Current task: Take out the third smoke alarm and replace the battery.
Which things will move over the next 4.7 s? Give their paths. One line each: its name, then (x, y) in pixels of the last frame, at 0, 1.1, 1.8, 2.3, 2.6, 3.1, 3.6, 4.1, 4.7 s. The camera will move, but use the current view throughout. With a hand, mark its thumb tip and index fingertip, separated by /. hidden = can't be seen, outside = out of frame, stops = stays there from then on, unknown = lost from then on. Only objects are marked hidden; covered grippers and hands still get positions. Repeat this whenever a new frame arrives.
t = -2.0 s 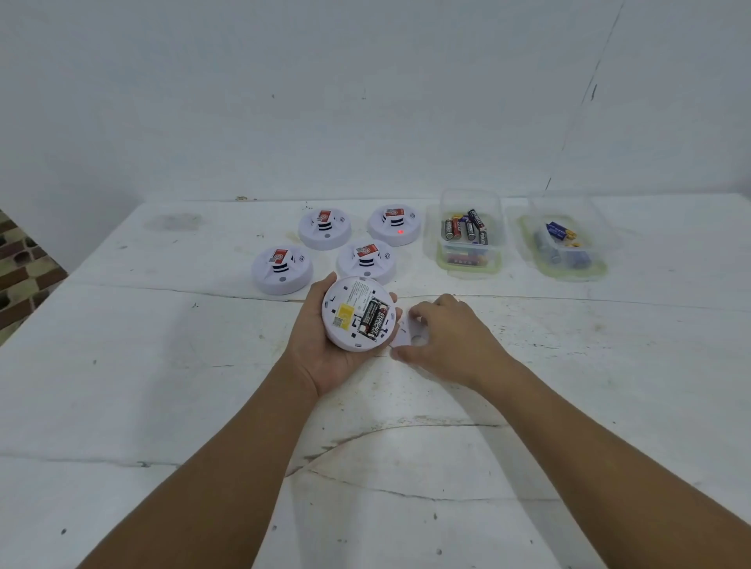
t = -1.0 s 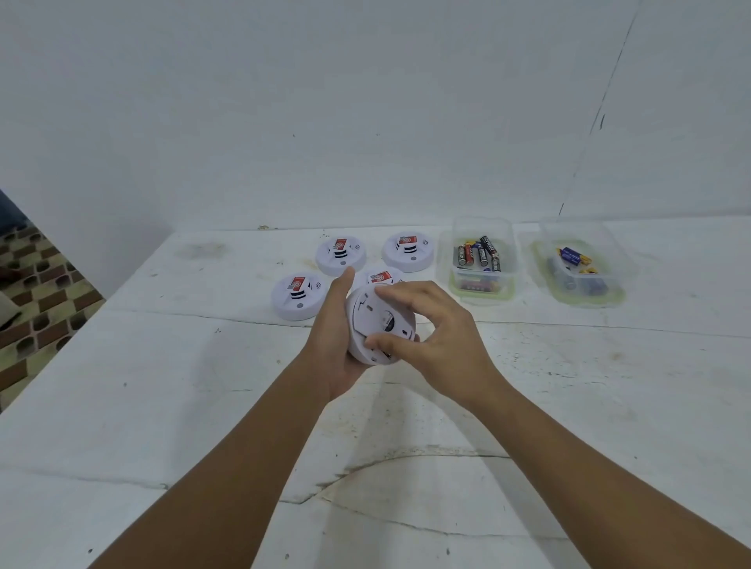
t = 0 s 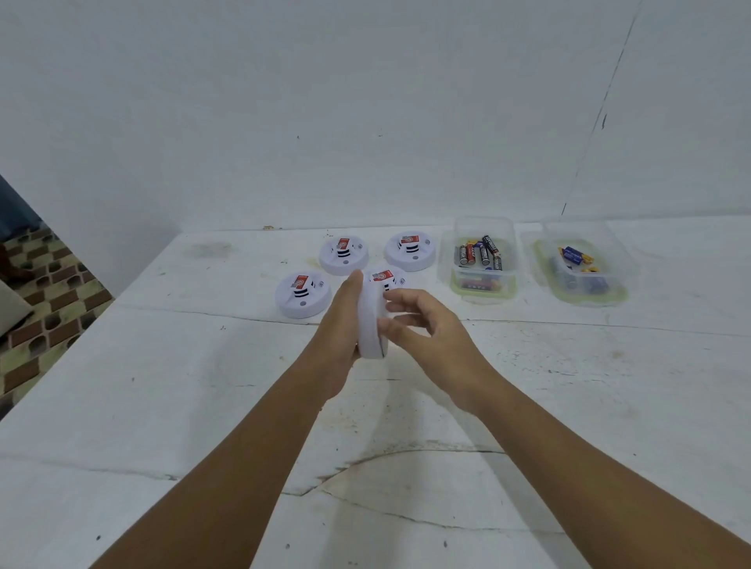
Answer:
white round smoke alarm: (371, 319) (387, 348) stops
left hand: (358, 272)/(387, 287) (354, 341)/(360, 345) (356, 338)/(366, 343) (359, 340)/(367, 341) stops
right hand: (380, 318)/(384, 296) (394, 383)/(406, 310) (390, 381)/(415, 315) (393, 385)/(415, 313) (395, 386)/(409, 313) stops

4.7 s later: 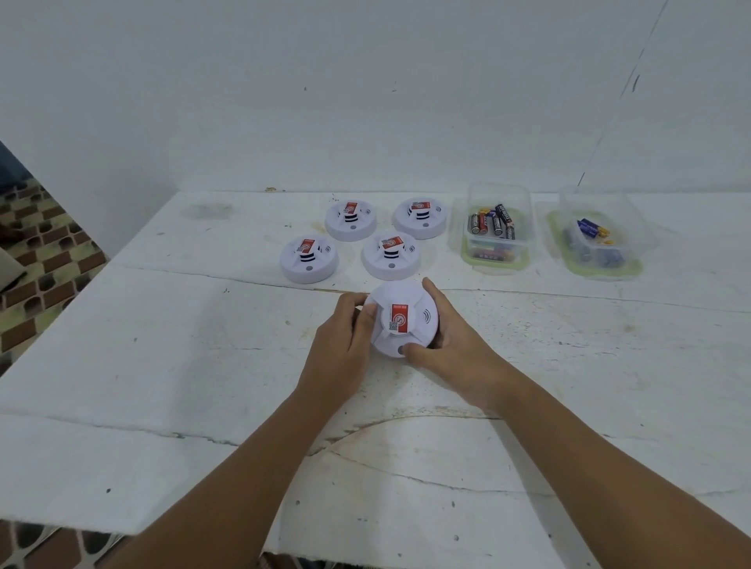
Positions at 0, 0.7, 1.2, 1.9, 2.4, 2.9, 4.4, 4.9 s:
right hand: (401, 354)/(417, 284) (405, 353)/(417, 281) (405, 353)/(415, 281) (409, 356)/(413, 283) (404, 355)/(411, 281) (403, 354)/(413, 283) (413, 318)/(400, 290) (422, 315)/(409, 290)

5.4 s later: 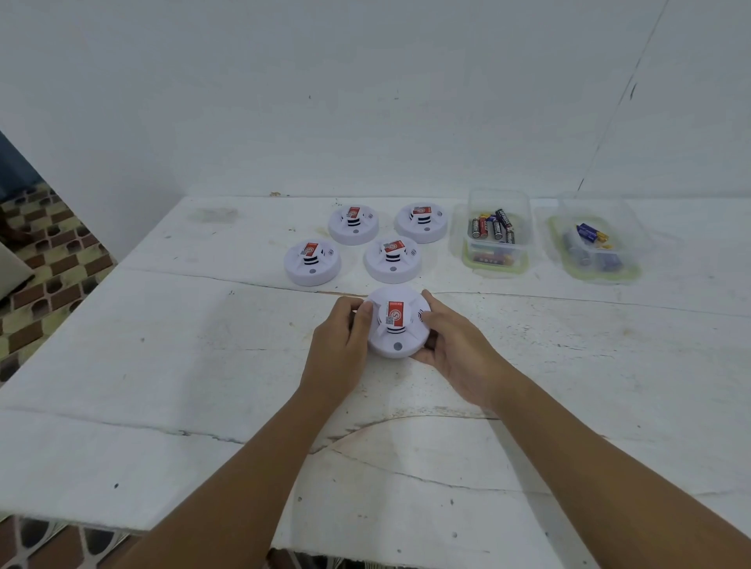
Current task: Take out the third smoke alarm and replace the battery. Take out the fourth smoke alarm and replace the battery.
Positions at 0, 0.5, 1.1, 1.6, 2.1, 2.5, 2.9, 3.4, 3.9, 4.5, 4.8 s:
white round smoke alarm: (397, 321) (397, 322) (398, 320) (377, 305) (281, 218) (281, 223) stops
white round smoke alarm: (353, 223) (353, 223) (353, 223) (353, 223) (353, 223) (353, 223) (352, 228) (357, 216) (363, 219) (392, 306) (385, 296)
white mounting plate: hidden hidden hidden hidden hidden hidden hidden hidden (355, 205) (398, 301) (395, 289)
left hand: (364, 304)/(371, 311) (366, 305)/(371, 312) (366, 305)/(372, 312) (385, 330)/(366, 278) (300, 247)/(278, 205) (293, 243)/(281, 218) (299, 238)/(276, 199) (296, 197)/(292, 170) (341, 211)/(340, 210) (387, 265)/(408, 271) (367, 253)/(394, 263)
right hand: (421, 320)/(417, 295) (421, 319)/(418, 294) (421, 320)/(407, 296) (407, 304)/(384, 278) (333, 226)/(327, 213) (337, 218)/(328, 214) (347, 229)/(341, 202) (342, 226)/(337, 201) (388, 176)/(345, 201) (410, 270)/(395, 282) (390, 283)/(400, 262)

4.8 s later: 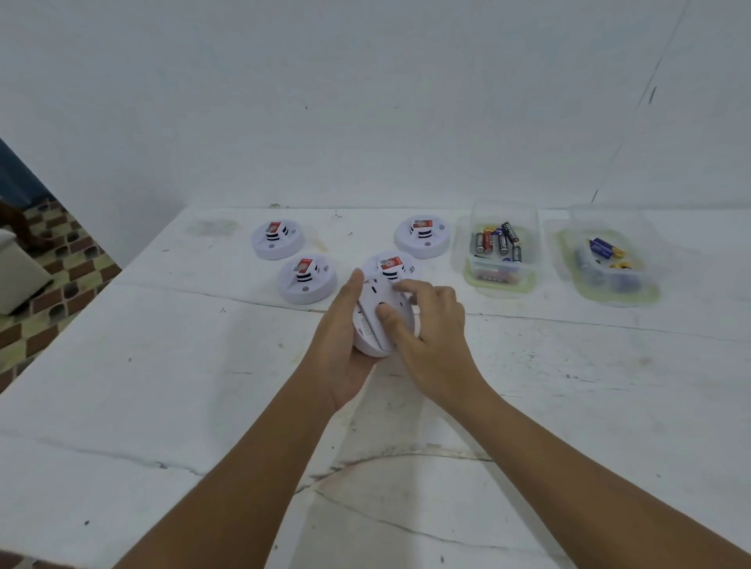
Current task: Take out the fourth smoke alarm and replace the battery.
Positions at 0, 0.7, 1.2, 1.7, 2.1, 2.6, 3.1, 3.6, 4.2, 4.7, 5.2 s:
white round smoke alarm: (380, 317) (381, 333) (357, 323) (366, 325) (371, 328) (375, 330) (379, 331) (378, 331) (377, 330) (374, 328) (380, 320)
white mounting plate: (385, 314) (390, 327) (412, 345) (422, 349) (431, 352) stops
blue and yellow battery: hidden hidden (357, 313) (367, 311) (369, 315) (382, 311) (391, 319) (401, 326) (401, 317) (396, 336) (455, 316)
blue and yellow battery: hidden hidden (355, 300) (363, 302) (366, 307) (370, 307) (372, 308) (371, 306) (370, 310) (365, 314) (427, 291)
left hand: (358, 274)/(389, 282) (353, 282)/(397, 294) (328, 281)/(364, 286) (344, 291)/(374, 292) (349, 296)/(371, 295) (349, 299)/(372, 299) (352, 297)/(373, 293) (350, 295)/(370, 289) (349, 298)/(372, 294) (346, 293)/(371, 291) (352, 288)/(375, 278)
right hand: (382, 307)/(394, 282) (376, 343)/(393, 301) (393, 346)/(412, 311) (365, 313)/(376, 305) (372, 318)/(379, 311) (369, 314)/(389, 308) (386, 300)/(377, 296) (366, 305)/(376, 299) (363, 311)/(362, 310) (368, 325)/(362, 309) (434, 300)/(424, 280)

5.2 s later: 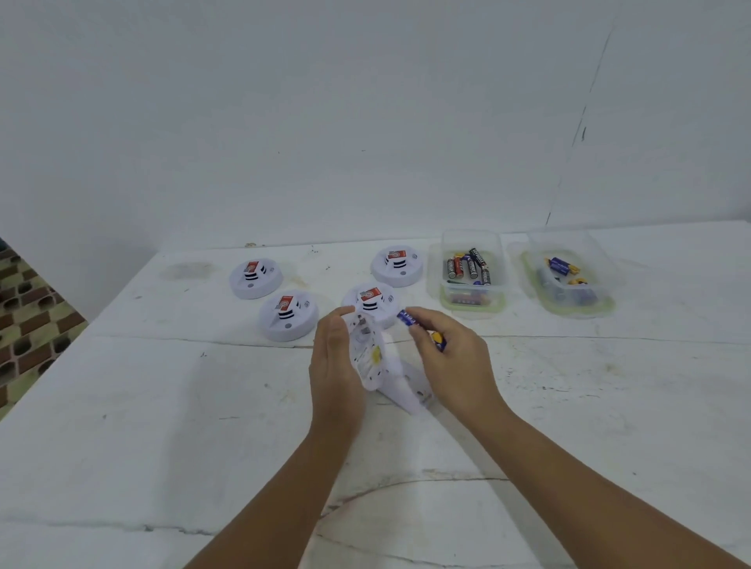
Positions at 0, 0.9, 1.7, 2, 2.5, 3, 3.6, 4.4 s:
white round smoke alarm: (365, 350) (492, 280) (426, 277) (429, 275) (422, 285) (377, 347) (377, 353) (377, 353)
blue and yellow battery: (408, 319) (564, 258) hidden hidden hidden hidden hidden hidden
black and silver battery: hidden hidden hidden hidden (443, 226) (408, 316) (401, 329) (398, 330)
left hand: (337, 321)/(358, 310) (468, 242)/(494, 245) (401, 245)/(420, 244) (401, 241)/(420, 242) (400, 251)/(422, 253) (356, 307)/(387, 311) (355, 315)/(389, 318) (355, 317)/(394, 322)
right hand: (416, 326)/(405, 309) (574, 262)/(575, 232) (484, 254)/(485, 249) (492, 260)/(494, 262) (441, 226)/(449, 231) (405, 315)/(400, 315) (408, 335)/(397, 323) (413, 322)/(400, 345)

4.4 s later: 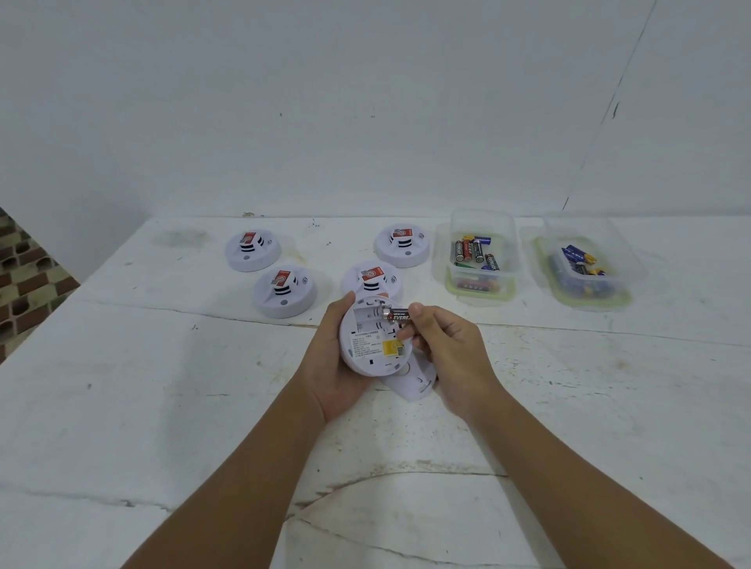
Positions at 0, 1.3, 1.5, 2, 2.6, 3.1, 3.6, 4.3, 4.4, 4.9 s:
white round smoke alarm: (375, 337) (374, 337) (373, 336) (373, 338) (376, 337) (424, 282) (433, 291) (378, 332) (365, 341) (355, 346)
black and silver battery: (399, 314) (384, 315) (367, 310) (374, 310) (373, 314) (422, 260) (431, 268) (377, 310) (362, 316) (353, 323)
black and silver battery: hidden hidden hidden hidden hidden hidden hidden (400, 256) (394, 280) (395, 311)
left hand: (354, 297)/(395, 305) (359, 294)/(392, 298) (359, 296)/(394, 300) (362, 295)/(395, 298) (362, 295)/(396, 300) (409, 240)/(429, 246) (416, 250)/(439, 257) (360, 291)/(392, 294) (344, 298)/(379, 302) (335, 306)/(374, 312)
right hand: (415, 307)/(400, 330) (378, 324)/(385, 320) (364, 319)/(363, 312) (355, 306)/(376, 298) (369, 301)/(401, 296) (495, 238)/(490, 240) (500, 250)/(500, 249) (395, 263)/(394, 229) (389, 288)/(395, 255) (392, 316)/(391, 298)

